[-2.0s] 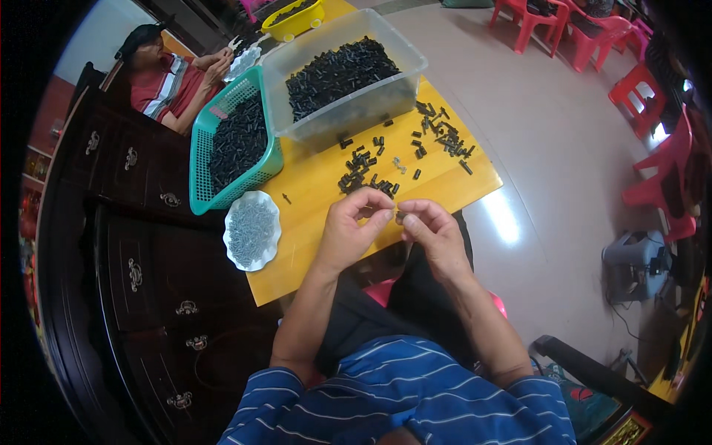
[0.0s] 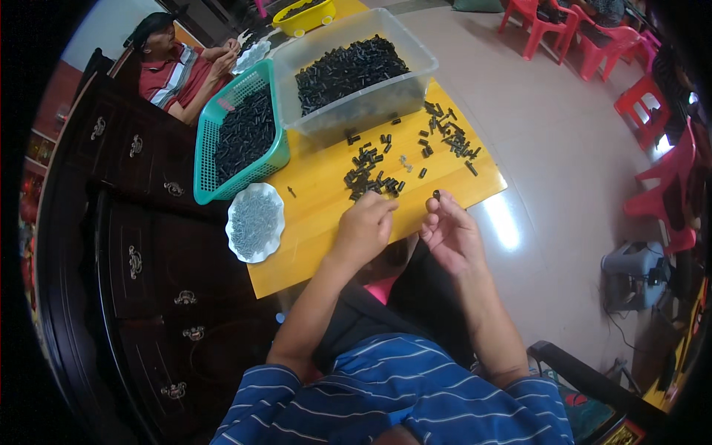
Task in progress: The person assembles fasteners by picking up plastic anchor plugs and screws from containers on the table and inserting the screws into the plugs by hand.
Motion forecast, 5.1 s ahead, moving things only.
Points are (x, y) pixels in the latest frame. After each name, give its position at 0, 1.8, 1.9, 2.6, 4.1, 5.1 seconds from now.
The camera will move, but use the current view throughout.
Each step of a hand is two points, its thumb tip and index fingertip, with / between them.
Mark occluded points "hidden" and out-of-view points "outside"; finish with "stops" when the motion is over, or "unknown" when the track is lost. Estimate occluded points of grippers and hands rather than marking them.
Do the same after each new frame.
black plastic anchor plug: (436, 195) (405, 214) (405, 215) (407, 215) (411, 217) (405, 239)
left hand: (389, 211)/(394, 199) (391, 211)/(396, 205) (392, 211)/(396, 205) (405, 223)/(409, 188) (408, 221)/(413, 203) (402, 241)/(406, 216)
right hand: (446, 196)/(440, 192) (410, 216)/(410, 212) (410, 216)/(410, 212) (415, 212)/(407, 208) (422, 211)/(402, 212) (410, 220)/(402, 231)

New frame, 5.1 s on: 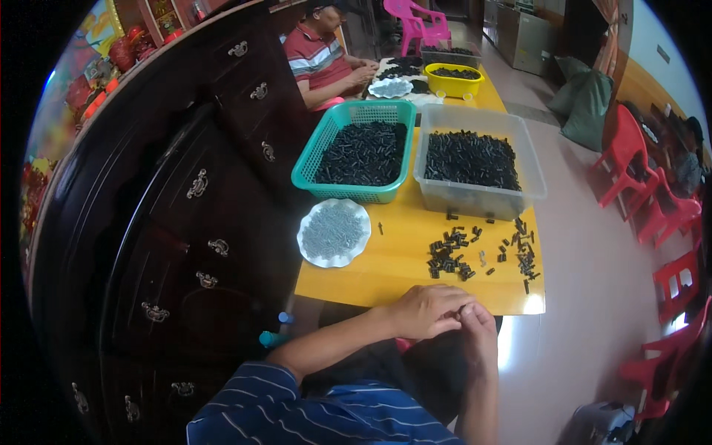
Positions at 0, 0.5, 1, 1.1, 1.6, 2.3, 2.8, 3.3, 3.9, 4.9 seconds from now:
black plastic anchor plug: hidden hidden hidden hidden hidden hidden (467, 298) (480, 296) (490, 296) hidden
left hand: (455, 316)/(469, 300) (365, 185)/(372, 174) (417, 272)/(419, 266) (424, 277)/(427, 269) (445, 279)/(451, 271) (459, 278)/(468, 274) (460, 295)/(467, 290) (465, 265)/(470, 260) (481, 261)/(476, 259) (453, 300)/(453, 297)
right hand: (469, 304)/(458, 309) (445, 313)/(435, 316) (442, 311)/(435, 312) (443, 312)/(436, 313) (441, 313)/(434, 313) (446, 310)/(439, 309) (478, 298)/(472, 294) (484, 297)/(483, 289) (493, 299)/(491, 288) (460, 305)/(452, 311)

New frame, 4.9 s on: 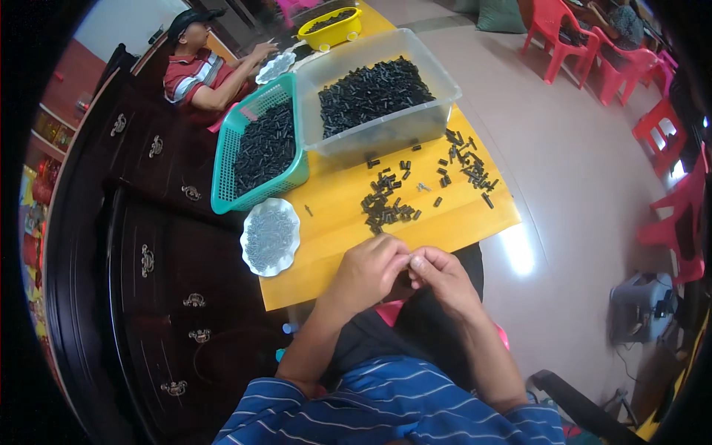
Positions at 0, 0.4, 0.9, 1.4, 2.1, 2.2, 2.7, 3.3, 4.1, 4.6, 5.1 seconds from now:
black plastic anchor plug: hidden hidden hidden hidden (410, 260) (409, 261) (401, 269) (415, 259) (430, 247) stops
left hand: (403, 254)/(401, 251) (398, 264)/(402, 257) (399, 263)/(395, 260) (396, 276)/(392, 273) (392, 260)/(386, 260) (394, 260)/(388, 260) (393, 271)/(387, 267) (391, 268)/(386, 266) (364, 229)/(363, 226) (367, 175)/(365, 169) (378, 166)/(378, 162)
right hand: (415, 255)/(410, 265) (411, 260)/(407, 272) (412, 264)/(409, 266) (404, 275)/(401, 281) (414, 261)/(411, 251) (414, 263)/(410, 252) (407, 266)/(398, 262) (420, 254)/(411, 253) (438, 245)/(430, 239) stops

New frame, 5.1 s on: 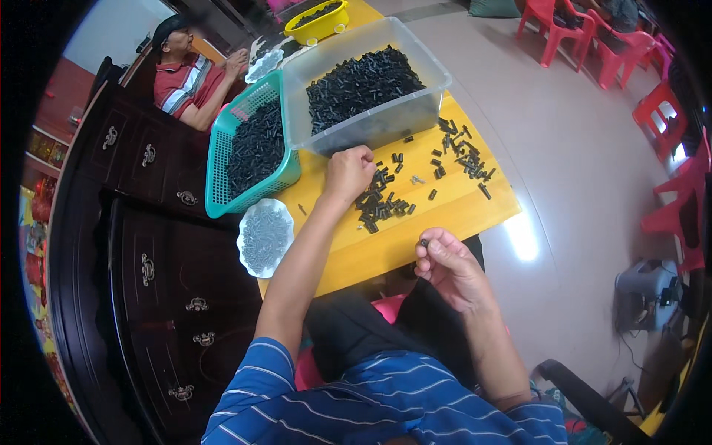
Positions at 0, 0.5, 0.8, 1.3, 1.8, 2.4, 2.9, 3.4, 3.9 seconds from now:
black plastic anchor plug: (424, 243) (420, 244) (407, 252) (405, 254) (405, 255) (404, 256) (399, 255) (406, 262) hidden
left hand: (370, 160)/(371, 156) (354, 194)/(359, 191) (380, 244)/(383, 236) (392, 248)/(396, 243) (398, 253)/(404, 243) (404, 263)/(411, 240) (403, 261)/(405, 244) (409, 271)/(411, 248) (284, 200)/(287, 186)
right hand: (434, 241)/(425, 235) (428, 242)/(419, 237) (414, 252)/(410, 243) (409, 257)/(411, 249) (401, 262)/(401, 257) (410, 255)/(402, 256) (423, 247)/(400, 248) (412, 255)/(399, 254) (395, 271)/(395, 275)

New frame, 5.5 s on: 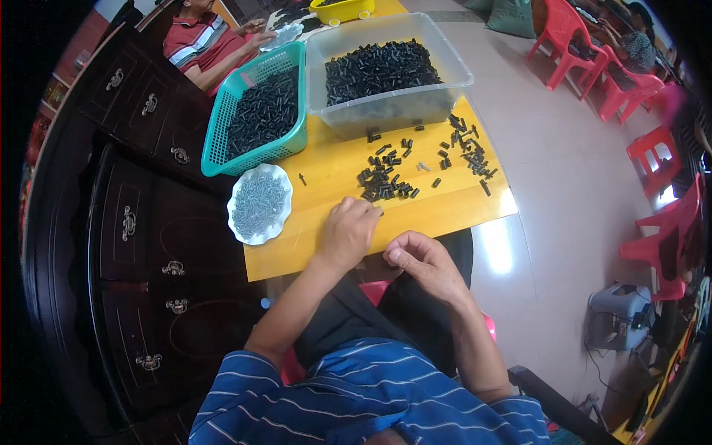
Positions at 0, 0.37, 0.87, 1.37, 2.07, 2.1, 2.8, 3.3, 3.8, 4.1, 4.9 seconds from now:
black plastic anchor plug: hidden hidden (394, 246) (406, 236) (407, 233) (407, 234) (414, 231) (412, 234) (414, 233) (415, 233) (419, 229)
left hand: (375, 219)/(378, 209) (378, 228)/(382, 215) (392, 250)/(393, 237) (360, 205)/(356, 195) (388, 226)/(390, 222) (390, 226)/(392, 223) (396, 229)/(396, 224) (402, 232)/(400, 226) (403, 234)/(405, 227) (366, 215)/(367, 204) (366, 220)/(372, 208)
right hand: (393, 250)/(389, 252) (393, 250)/(390, 250) (399, 242)/(396, 239) (413, 230)/(407, 229) (416, 231)/(407, 227) (415, 231)/(407, 227) (423, 228)/(412, 223) (422, 229)/(414, 227) (419, 234)/(414, 231) (425, 231)/(420, 227) (431, 227)/(424, 225)

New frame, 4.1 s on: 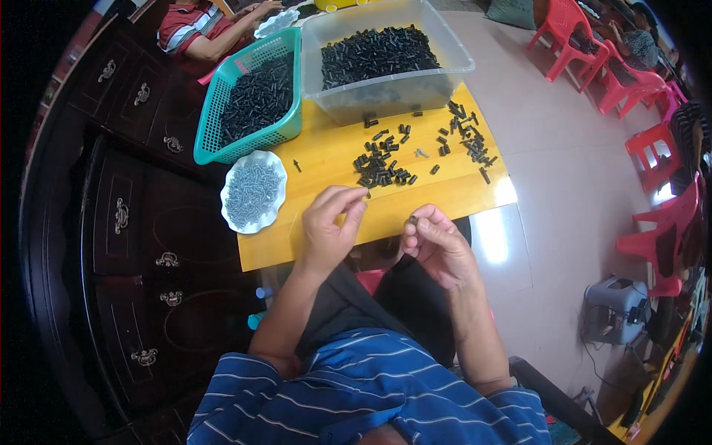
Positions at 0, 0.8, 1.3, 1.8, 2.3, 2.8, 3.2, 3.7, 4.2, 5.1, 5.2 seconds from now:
black plastic anchor plug: (414, 220) (418, 216) (416, 215) (402, 225) (399, 228) (392, 232) (400, 222) (401, 224) (401, 226) hidden hidden
small black screw pin: (368, 196) (370, 204) (367, 206) (387, 219) (394, 227) hidden hidden hidden hidden hidden hidden
left hand: (363, 202)/(364, 190) (363, 207)/(369, 195) (364, 207)/(365, 200) (383, 222)/(383, 212) (385, 228)/(384, 226) (384, 231)/(386, 220) (400, 232)/(405, 198) (404, 227)/(407, 211) (403, 228)/(405, 210) (280, 139)/(279, 126) (309, 164)/(309, 151)
right hand: (425, 219)/(419, 214) (430, 215)/(423, 212) (428, 214)/(422, 211) (412, 222)/(408, 217) (405, 226)/(403, 221) (398, 230)/(393, 229) (407, 221)/(397, 220) (417, 215)/(402, 219) (414, 220)/(402, 221) (386, 242)/(383, 240) (387, 240)/(384, 240)

